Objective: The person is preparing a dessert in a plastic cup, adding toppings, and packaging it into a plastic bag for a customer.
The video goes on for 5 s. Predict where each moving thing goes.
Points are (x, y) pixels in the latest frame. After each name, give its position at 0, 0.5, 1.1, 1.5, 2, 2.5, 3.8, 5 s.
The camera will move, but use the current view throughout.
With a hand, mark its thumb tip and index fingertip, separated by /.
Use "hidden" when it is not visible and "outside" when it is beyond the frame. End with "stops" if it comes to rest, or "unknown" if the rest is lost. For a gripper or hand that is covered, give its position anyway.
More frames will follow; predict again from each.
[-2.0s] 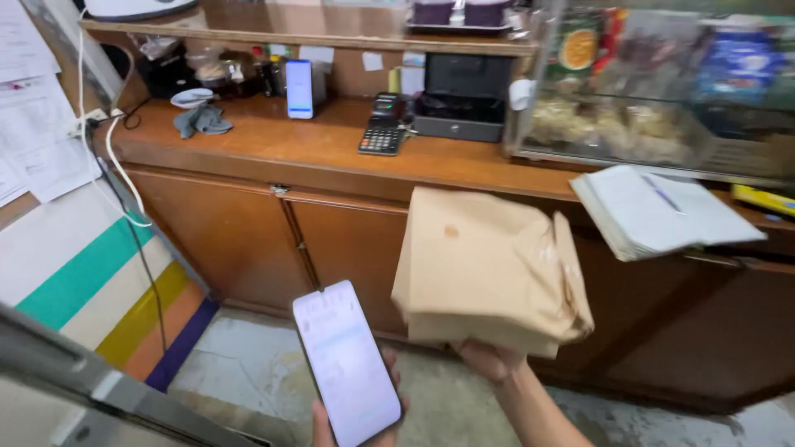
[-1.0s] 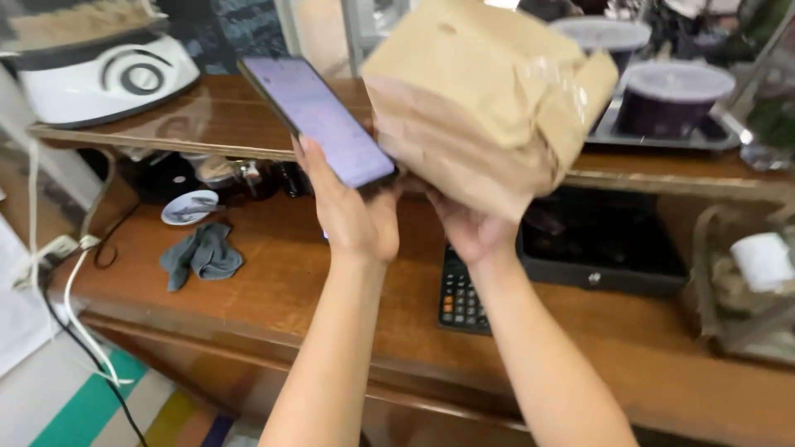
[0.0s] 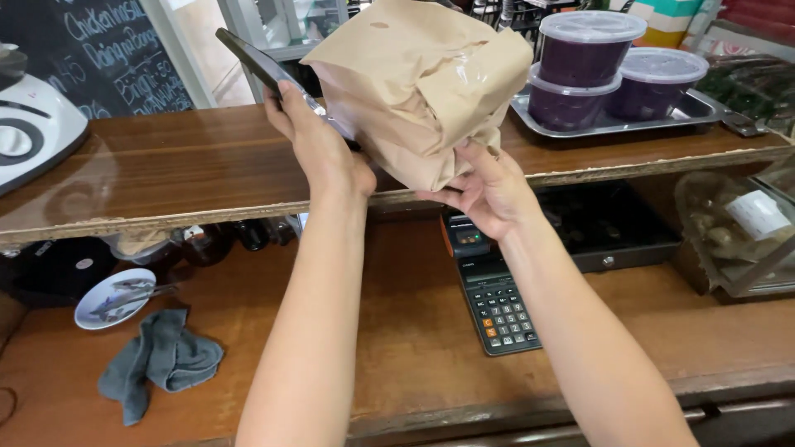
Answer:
black-cased smartphone: (286, 87) (306, 88) (286, 78) (278, 90) (291, 86) (289, 91) (247, 90) (247, 94)
left hand: (282, 89)/(273, 82) (297, 80)/(290, 88) (271, 89)/(269, 85) (287, 101)/(258, 91) (355, 114)/(262, 79) (352, 120)/(276, 99) (299, 132)/(229, 88) (296, 129)/(224, 89)
right hand: (465, 148)/(447, 137) (443, 162)/(464, 162) (419, 150)/(460, 144) (431, 149)/(467, 145) (461, 148)/(483, 136) (568, 192)/(529, 199) (511, 352)/(515, 307) (483, 352)/(487, 325)

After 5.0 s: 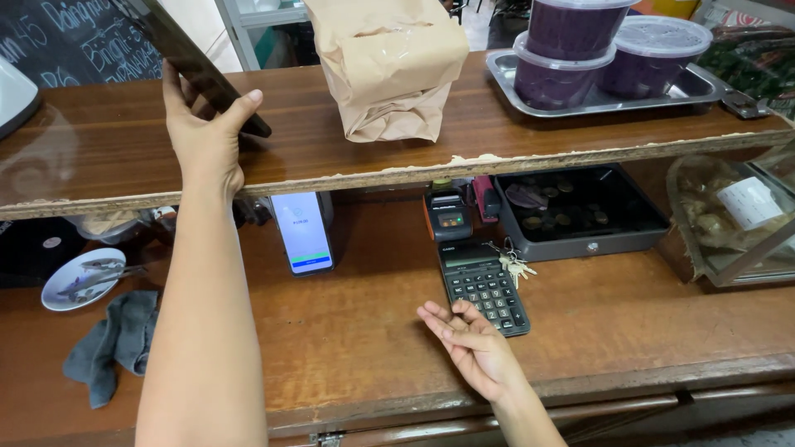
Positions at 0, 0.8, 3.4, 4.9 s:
black-cased smartphone: (196, 65) (192, 63) (184, 66) (177, 73)
left hand: (253, 104)/(171, 58) (255, 106)/(169, 56) (249, 104)/(169, 64) (239, 113)/(157, 70)
right hand: (451, 337)/(455, 311) (441, 323)/(435, 302) (393, 432)/(410, 393) (407, 347)/(397, 342)

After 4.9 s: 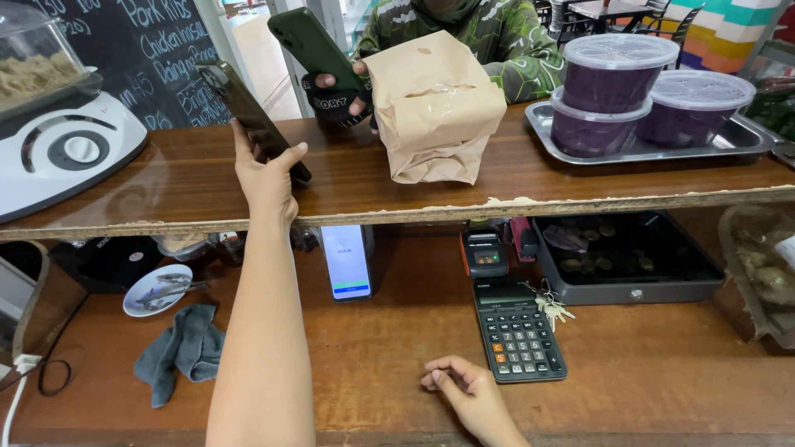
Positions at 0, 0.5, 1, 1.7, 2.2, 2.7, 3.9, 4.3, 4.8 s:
black-cased smartphone: (255, 120) (255, 122) (254, 122) (255, 122) (255, 123) (250, 135) (413, 326) (421, 298) (426, 296)
left hand: (300, 153)/(239, 118) (301, 153)/(239, 117) (299, 153)/(239, 118) (300, 153)/(238, 118) (300, 153)/(239, 119) (299, 174)/(241, 127) (386, 329)/(408, 321) (401, 286)/(417, 299) (407, 295)/(409, 300)
right hand: (436, 378)/(426, 371) (435, 379)/(426, 374) (435, 381)/(426, 376) (434, 382)/(426, 378) (434, 378)/(424, 375) (431, 377)/(423, 372) (468, 355)/(457, 346) (468, 358)/(461, 350) (468, 364)/(458, 358)

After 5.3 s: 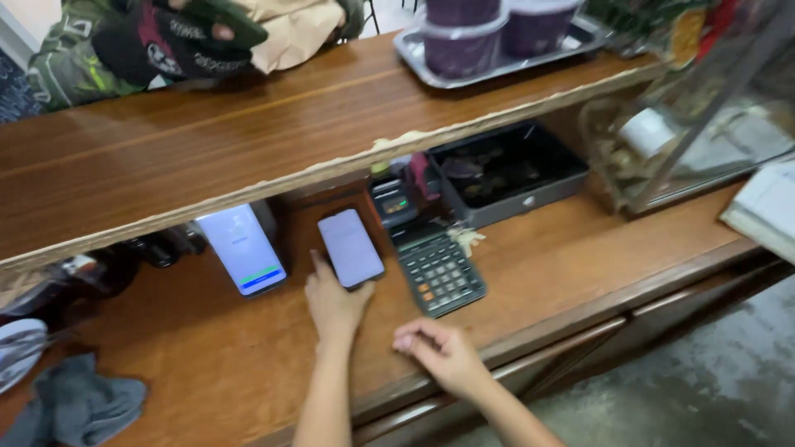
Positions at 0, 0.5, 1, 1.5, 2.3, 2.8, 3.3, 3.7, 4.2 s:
black-cased smartphone: (350, 247) (417, 237) hidden hidden hidden hidden hidden hidden hidden
left hand: (367, 284)/(310, 253) (624, 360)/(620, 329) outside outside unknown
right hand: (410, 341)/(399, 336) (713, 354)/(669, 319) outside unknown

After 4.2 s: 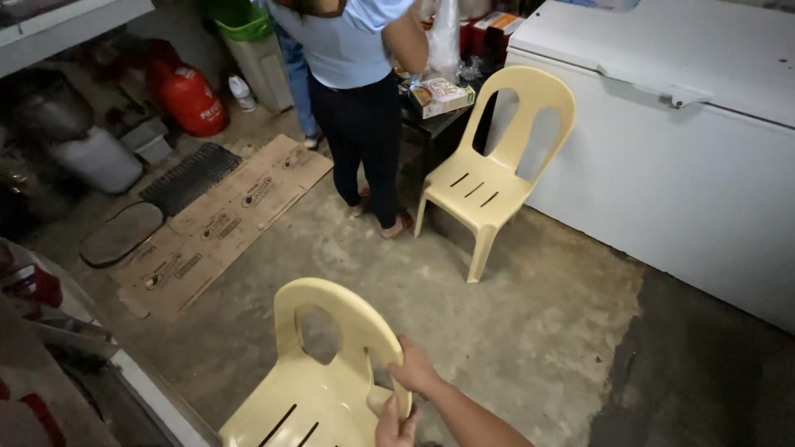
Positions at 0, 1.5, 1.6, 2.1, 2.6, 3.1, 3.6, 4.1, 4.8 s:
yellow plastic chair: (320, 385) (630, 244) (643, 245) (678, 248) (678, 248) hidden hidden hidden hidden
left hand: (404, 409)/(398, 397) (671, 287)/(643, 286) (673, 283)/(645, 280) (590, 265)/(586, 254) (347, 353)/(364, 366) (217, 311)/(198, 304) (102, 217)/(57, 222) outside outside
right hand: (393, 368)/(395, 343) (736, 248)/(745, 227) (740, 251)/(762, 230) (611, 270)/(596, 261) (382, 343)/(374, 345) (214, 289)/(210, 295) (32, 198)/(9, 239) outside outside

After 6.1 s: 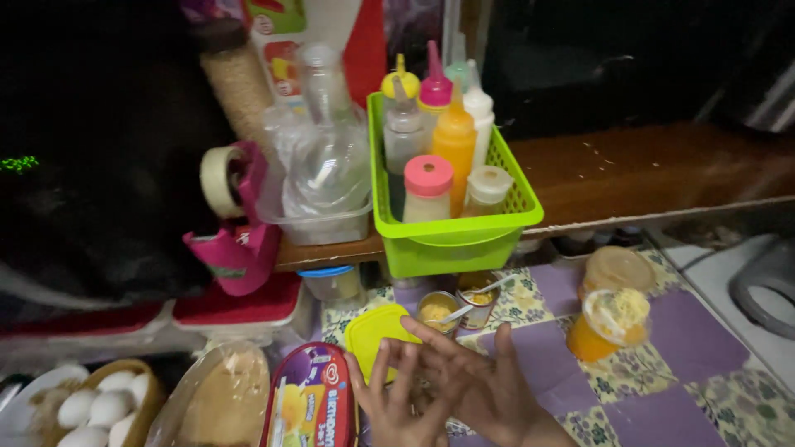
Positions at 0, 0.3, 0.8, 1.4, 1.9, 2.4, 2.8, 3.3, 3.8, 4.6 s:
clear plastic dome lid: hidden hidden (326, 167) (327, 118) (623, 315) (756, 333) (765, 337) (704, 335) (669, 289) (628, 316)
left hand: (454, 386)/(456, 371) (340, 261)/(308, 214) (348, 205)/(288, 156) (358, 203)/(287, 154) (462, 383)/(451, 366) (767, 440)/outside (756, 438)/(787, 387) (742, 419)/(757, 365) (577, 358)/(587, 317) (634, 333)/(602, 289)
right hand: (511, 323)/(404, 323) (407, 332)/(384, 295) (335, 182)/(349, 159) (300, 145)/(322, 58) (700, 303)/(580, 245) outside/(732, 279) outside/(746, 289) outside/(737, 329) (660, 320)/(670, 263) (636, 338)/(630, 283)

